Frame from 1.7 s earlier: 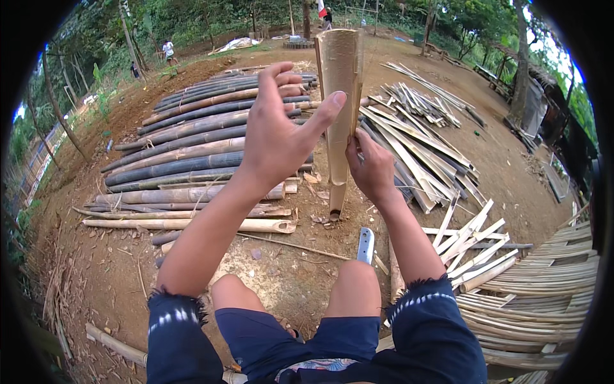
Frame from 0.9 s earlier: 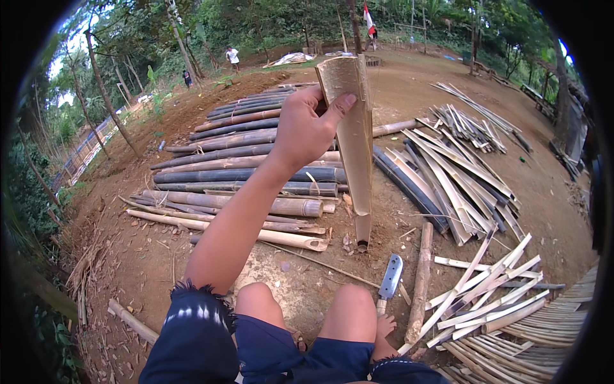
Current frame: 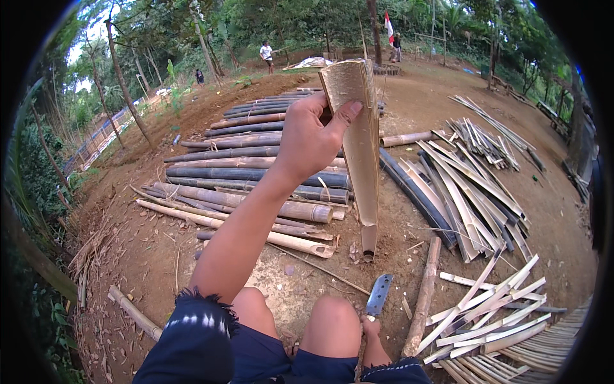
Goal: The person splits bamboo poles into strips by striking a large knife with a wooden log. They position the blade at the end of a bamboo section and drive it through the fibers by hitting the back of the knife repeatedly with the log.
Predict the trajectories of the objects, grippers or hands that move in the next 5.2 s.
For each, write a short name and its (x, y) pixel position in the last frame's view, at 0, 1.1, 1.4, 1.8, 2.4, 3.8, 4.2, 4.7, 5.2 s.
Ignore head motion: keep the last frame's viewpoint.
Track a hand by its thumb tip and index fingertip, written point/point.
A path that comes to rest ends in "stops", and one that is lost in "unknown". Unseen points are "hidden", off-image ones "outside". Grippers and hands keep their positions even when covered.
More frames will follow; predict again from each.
large knife with perforated blade and wooden handle: (375, 305) (429, 93) (423, 91) (421, 87) (446, 74) (410, 136) (396, 147) (391, 168) (374, 189)
wide split bamboo section: (359, 154) (387, 170) (389, 166) (400, 148) (397, 148) (387, 151) (380, 169) (371, 164) (366, 150)
narrow bamboo strip with dark end: hidden hidden hidden hidden hidden hidden hidden (384, 152) (376, 142)
left hand: (359, 105)/(353, 111) (400, 120)/(395, 120) (402, 119)/(396, 120) (365, 75)/(369, 80) unknown
right hand: (361, 318)/(366, 321) (420, 170)/(444, 130) (418, 158)/(445, 129) (424, 152)/(449, 130) (470, 129)/(478, 91) (437, 177)/(432, 148) (416, 171)/(417, 169) (400, 205)/(395, 203) (362, 197)/(367, 200)

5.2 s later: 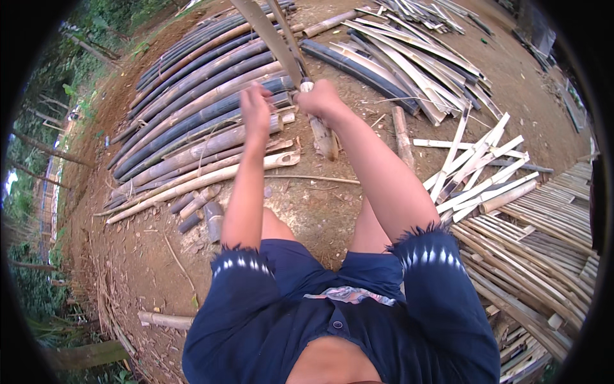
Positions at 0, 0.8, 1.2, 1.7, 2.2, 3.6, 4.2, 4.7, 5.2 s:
large knife with perforated blade and wooden handle: (307, 88) (338, 87) (320, 86) (340, 87) (357, 92) (381, 126) (371, 130) (379, 141) (378, 158)
wooden log: (403, 142) (404, 161) (398, 166) (407, 170) (478, 121) (439, 147) (420, 145) (484, 114) (453, 147)
wide split bamboo section: (283, 53) (344, 83) (336, 97) (345, 71) (368, 90) (394, 96) (381, 91) (394, 94) (400, 101)
narrow bamboo strip with dark end: (291, 40) hidden hidden hidden hidden (412, 82) (392, 83) (408, 83) (418, 94)
left hand: (252, 83)/(260, 89) (299, 127)/(295, 116) (290, 126)/(284, 97) (319, 121)/(304, 101) (321, 123)/(318, 94) (359, 157)/(353, 141) (355, 161)/(348, 145) (360, 172)/(353, 157) (359, 187)/(354, 168)
right hand: (299, 100)/(305, 100) (404, 197)/(409, 194) (402, 216)/(419, 203) (403, 199)/(409, 198) (453, 172)/(468, 163) (441, 187)/(452, 164) (428, 200)/(450, 169) (456, 164)/(492, 142) (449, 192)/(474, 161)

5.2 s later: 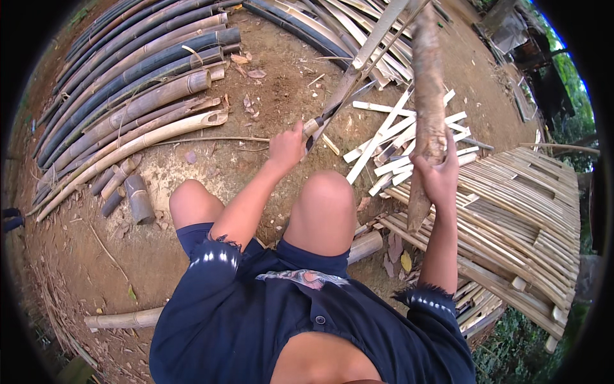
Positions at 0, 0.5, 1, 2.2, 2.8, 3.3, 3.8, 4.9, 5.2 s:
large knife with perforated blade and wooden handle: (326, 115) (319, 131) (317, 134) (313, 141) (310, 146) (305, 150) (306, 145) (297, 153) (297, 153)
wooden log: (429, 110) (372, 141) (358, 161) (357, 159) (353, 167) (332, 140) stops
wide split bamboo section: (361, 60) (357, 57) (349, 60) (364, 61) (343, 65) (345, 61) (311, 65) (296, 97) (280, 93)
narrow bamboo strip with dark end: (382, 56) (379, 54) (367, 60) (387, 62) (363, 65) (367, 62) (324, 66) (370, 89) (383, 104)
left hand: (303, 145)/(298, 124) (296, 153)/(295, 143) (292, 154)/(290, 146) (295, 157)/(294, 152) (292, 162)/(291, 159) (287, 172)/(287, 167) (291, 174)/(283, 165) outside outside/(234, 6)
right hand: (414, 156)/(441, 129) (371, 175)/(392, 145) (357, 202)/(378, 172) (353, 198)/(374, 172) (352, 205)/(372, 177) (362, 130)/(385, 117) (324, 38)/(335, 38) (358, 92)/(361, 87) (387, 107)/(388, 104)

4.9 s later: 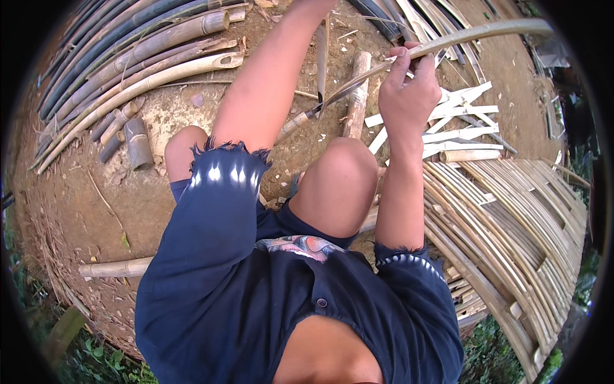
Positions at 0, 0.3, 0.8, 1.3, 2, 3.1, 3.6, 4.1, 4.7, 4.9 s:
large knife with perforated blade and wooden handle: (315, 111) (315, 111) (315, 111) (315, 111) (315, 111) (300, 129) (312, 138) (297, 151) (287, 165) (287, 165)
wide split bamboo section: (322, 43) (303, 38) (217, 29) (272, 33) (185, 41) (184, 82) hidden hidden (147, 97) (156, 94)
narrow bamboo strip with dark end: (417, 52) (427, 73) (443, 159) (411, 84) (353, 61) (353, 61) (353, 61) (353, 61) (359, 63) (367, 72)
left hand: outside outside outside outside outside (101, 64)/(112, 62) unknown
right hand: (401, 52)/(406, 46) (431, 77)/(432, 74) (468, 167)/(466, 159) (423, 76)/(415, 68) (320, 81)/(324, 91) (311, 150)/(317, 149) (319, 156)/(324, 161) (307, 169)/(315, 159) (315, 97)/(327, 104) (333, 104)/(335, 105)

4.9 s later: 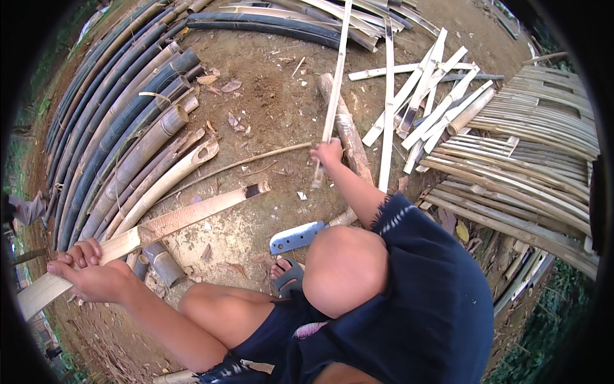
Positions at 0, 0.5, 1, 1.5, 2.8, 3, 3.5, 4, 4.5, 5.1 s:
wide split bamboo section: (139, 236) (134, 241) (160, 256) (158, 258) (131, 258) (140, 238) (152, 191) (147, 292) (98, 243) (112, 161)
narrow bamboo strip with dark end: (336, 91) (425, 111) (538, 309) (519, 297) (464, 240) stops
thin bamboo sliver: hidden hidden hidden hidden hidden hidden (333, 20) (307, 15) outside (483, 149)
left hand: (46, 267)/(69, 259) (45, 256)/(71, 252) (45, 255)/(87, 266) (45, 259)/(88, 270) (43, 260)/(74, 260) (43, 271)/(74, 250) (28, 248)/(60, 215) (88, 357)/(101, 334) (41, 270)/(63, 250) (44, 141)/(69, 136)
right hand: (324, 141)/(326, 141) (432, 238)/(434, 247) (469, 343)/(461, 339) (448, 331)/(440, 329) (444, 259)/(453, 260) (404, 230)/(407, 224) (337, 59)/(340, 46) (335, 30)/(332, 20) outside (489, 159)/(480, 164)

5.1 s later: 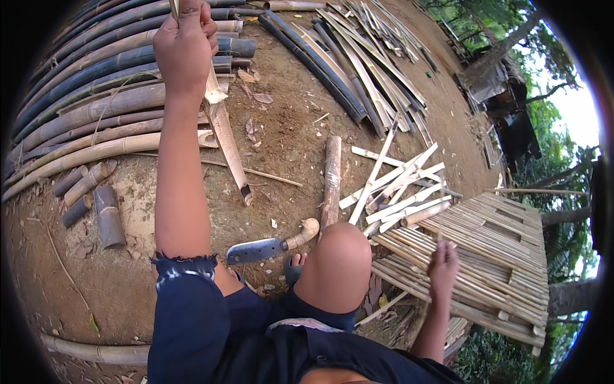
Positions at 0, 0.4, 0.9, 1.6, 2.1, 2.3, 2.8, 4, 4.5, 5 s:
wide split bamboo section: (213, 91) (211, 98) (218, 116) (408, 148) (384, 192) (381, 189) (389, 201) (440, 206) hidden hidden
long pale bamboo strip: (375, 171) (375, 171) (375, 171) (375, 171) (375, 171) (376, 187) (386, 195) (441, 208) hidden hidden
left hand: outside/(198, 23) outside/(210, 29) unknown
right hand: (440, 248)/(432, 250) (362, 349)/(364, 352) (379, 240)/(392, 229) (349, 214)/(354, 218) (339, 234)/(350, 239) (334, 236)/(348, 238) (349, 235)/(350, 235) (304, 220)/(295, 201) (355, 152)/(359, 151) (358, 135)/(362, 139)

